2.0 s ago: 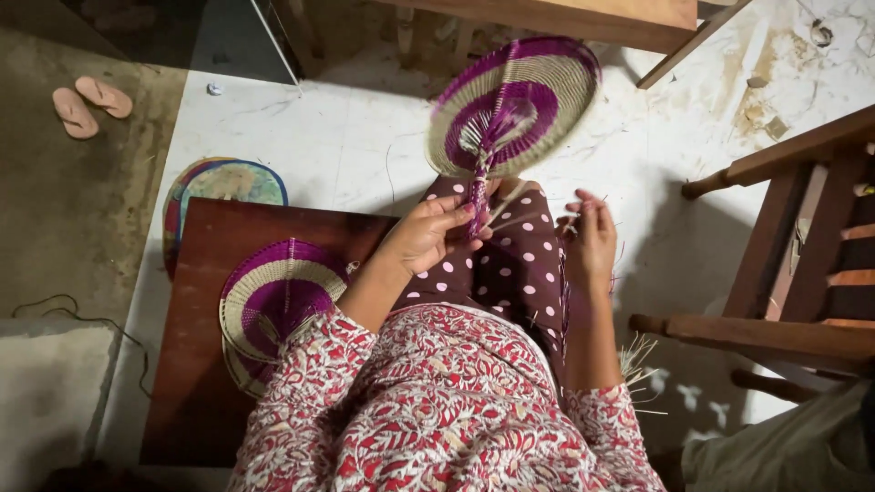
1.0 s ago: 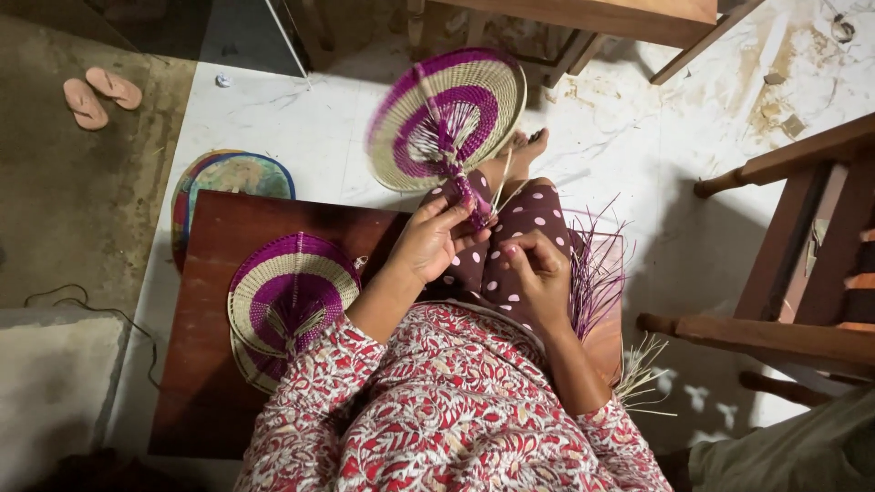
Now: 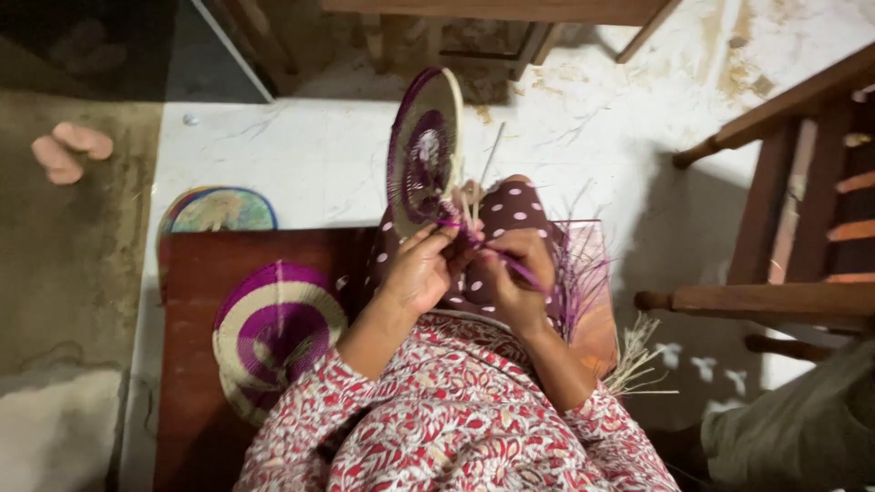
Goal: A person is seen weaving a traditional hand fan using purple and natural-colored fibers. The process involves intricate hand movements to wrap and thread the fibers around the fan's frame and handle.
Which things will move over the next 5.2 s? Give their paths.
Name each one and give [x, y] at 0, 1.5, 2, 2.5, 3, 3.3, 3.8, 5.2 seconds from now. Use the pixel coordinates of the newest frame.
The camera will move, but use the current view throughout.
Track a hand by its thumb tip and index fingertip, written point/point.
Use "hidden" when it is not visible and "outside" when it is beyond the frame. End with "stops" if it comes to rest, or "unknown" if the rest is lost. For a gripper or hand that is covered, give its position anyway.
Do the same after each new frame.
purple and cream woven fan with loose handle fibers: [427, 157] [423, 109] [449, 96] [450, 123] [441, 112] [436, 115] [466, 130] [486, 105]
left hand: [465, 224]/[459, 222] [436, 208]/[446, 200] [440, 220]/[460, 205] [447, 230]/[460, 215] [451, 232]/[462, 213] [444, 238]/[450, 218] [461, 255]/[471, 233] [481, 218]/[497, 200]
right hand: [485, 251]/[492, 246] [475, 295]/[479, 288] [531, 249]/[536, 242] [479, 265]/[477, 252] [499, 248]/[497, 250] [502, 234]/[498, 229] [510, 242]/[471, 246] [797, 286]/[776, 273]

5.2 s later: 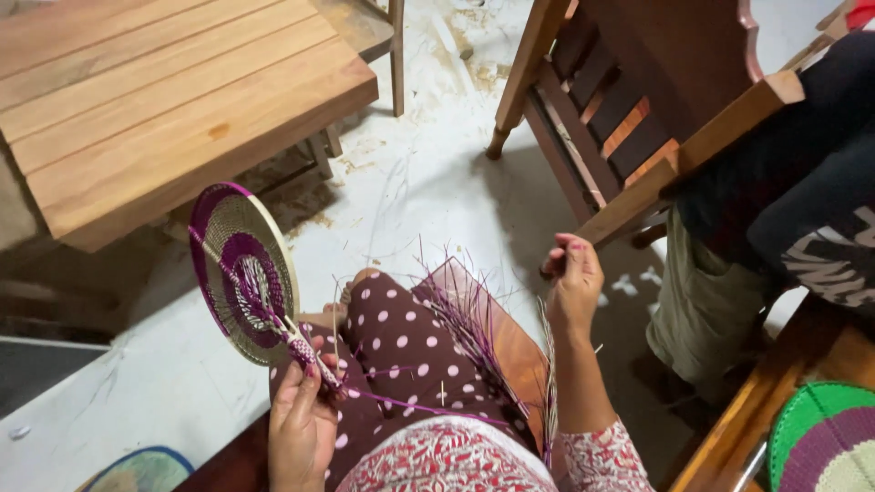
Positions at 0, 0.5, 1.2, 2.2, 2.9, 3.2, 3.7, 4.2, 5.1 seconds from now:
purple and cream woven fan with loose handle fibers: [247, 279] [232, 240] [247, 232] [263, 232] [249, 214] [240, 221] [195, 287] [186, 312] [239, 291]
curved knife with wooden handle: hidden hidden outside outside [534, 89] [542, 129] [485, 299] [475, 325] [496, 324]
left hand: [313, 370]/[320, 340] [311, 340]/[314, 311] [319, 326]/[324, 304] [330, 322]/[331, 300] [318, 308]/[322, 285] [306, 315]/[310, 289] [266, 372]/[269, 344] [259, 397]/[262, 367] [300, 383]/[302, 366]
right hand: [576, 242]/[559, 240] [576, 222]/[567, 207] [618, 56]/[618, 33] outside [561, 50]/[544, 75] [555, 112]/[562, 133] [505, 339]/[511, 338] [498, 369]/[501, 354] [495, 320]/[494, 311]

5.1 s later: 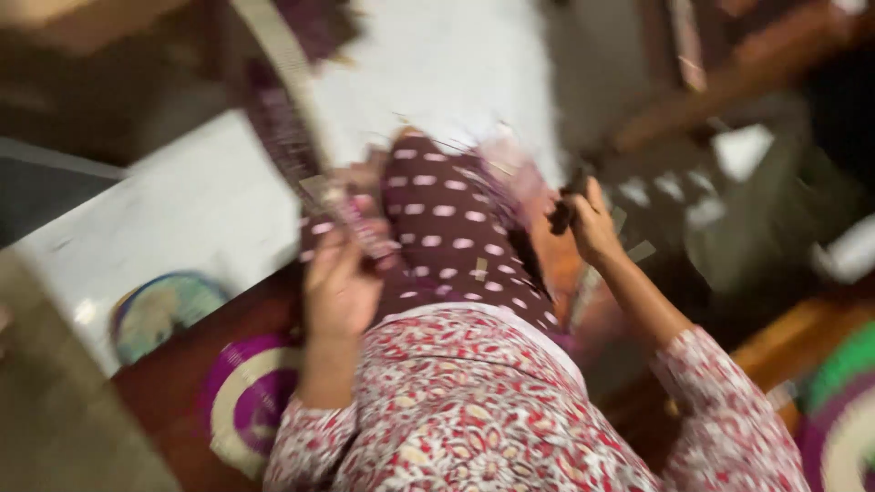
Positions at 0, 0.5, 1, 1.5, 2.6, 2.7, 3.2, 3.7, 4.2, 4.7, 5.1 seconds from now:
purple and cream woven fan with loose handle fibers: [290, 116] [233, 171] [312, 174] [280, 179] [274, 151] [267, 147] [272, 136] [303, 115] [300, 118] [284, 132] [300, 166]
curved knife with wooden handle: [567, 202] [486, 166] [523, 191] [488, 216] [525, 221] [524, 224] [522, 275] [505, 198] [508, 193] [532, 201] [532, 181]
left hand: [360, 236]/[362, 218] [336, 243]/[341, 211] [352, 236]/[365, 223] [349, 240]/[360, 221] [339, 247]/[353, 216] [340, 249]/[352, 217] [346, 259]/[371, 220] [354, 271]/[382, 230] [354, 274]/[380, 233] [345, 260]/[353, 235] [353, 255]/[364, 232]
right hand: [561, 198]/[560, 188] [417, 249]/[414, 240] [411, 258]/[415, 244] [382, 280]/[383, 267] [410, 282]/[408, 272] [412, 288]/[412, 279] [407, 322]/[402, 313] [410, 270]/[410, 261] [412, 268]/[414, 257] [422, 267]/[425, 259] [436, 256]/[431, 240]

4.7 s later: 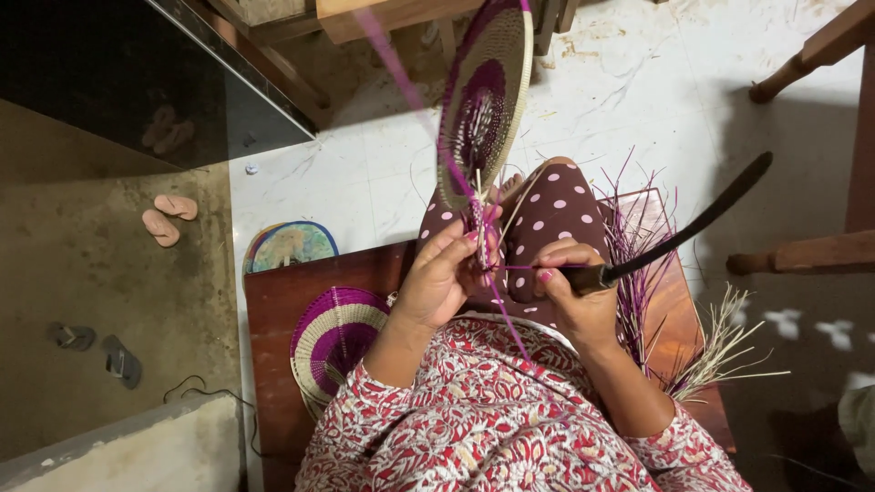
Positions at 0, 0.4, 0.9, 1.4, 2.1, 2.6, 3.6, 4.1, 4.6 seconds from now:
purple and cream woven fan with loose handle fibers: [484, 116] [479, 149] [511, 193] stops
curved knife with wooden handle: [673, 243] [678, 228] [604, 193] [615, 190] [619, 189] [630, 191] [494, 321] [483, 186] [602, 227]
left hand: [477, 238]/[491, 221] [483, 238]/[498, 225] [499, 246]/[508, 248] [465, 251]/[460, 246] [500, 250]/[505, 251] [523, 258]/[507, 237] [506, 264]/[508, 246] [493, 265]/[500, 259] [494, 264]/[500, 251]
right hand: [540, 269]/[544, 264] [553, 268]/[553, 253] [520, 259]/[524, 245] [535, 248]/[535, 237] [531, 252]/[530, 235] [541, 253]/[536, 233] [479, 314]/[467, 295] [486, 259]/[493, 235] [538, 296]/[547, 296]

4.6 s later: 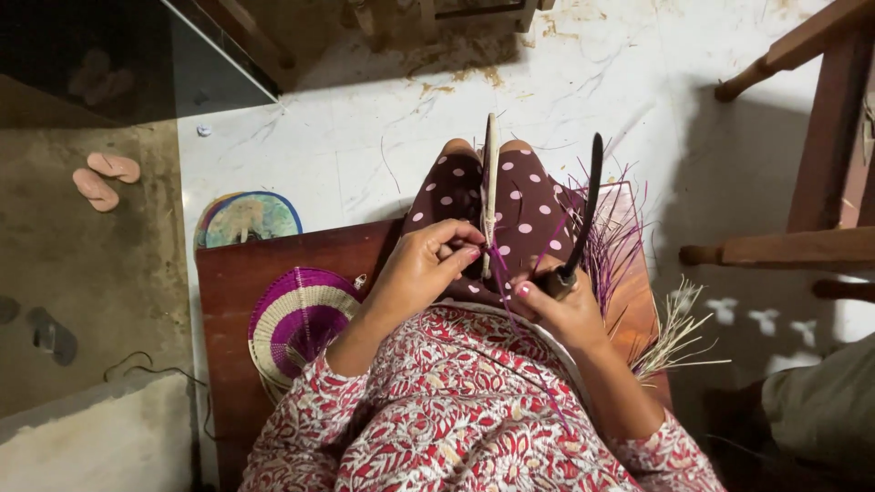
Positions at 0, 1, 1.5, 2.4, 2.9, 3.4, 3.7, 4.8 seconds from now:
purple and cream woven fan with loose handle fibers: [489, 184] [488, 182] [482, 161] [368, 95] [405, 127] [402, 127] [406, 130] [419, 144]
curved knife with wooden handle: [587, 223] [620, 217] [683, 247] [621, 217] [536, 207] [471, 207] [461, 209] [476, 209]
left hand: [476, 256]/[483, 243] [487, 233]/[514, 241] [497, 234]/[513, 229] [432, 191]/[444, 197] [445, 195]/[457, 196] [459, 202]/[459, 205] [462, 209]/[459, 214] [472, 213]/[474, 211]
right hand: [518, 290]/[526, 290] [533, 282]/[532, 279] [574, 282]/[567, 275] [618, 251]/[616, 244] [525, 216]/[526, 211] [479, 224]/[490, 208] [481, 221]/[487, 218] [489, 221]/[501, 228]

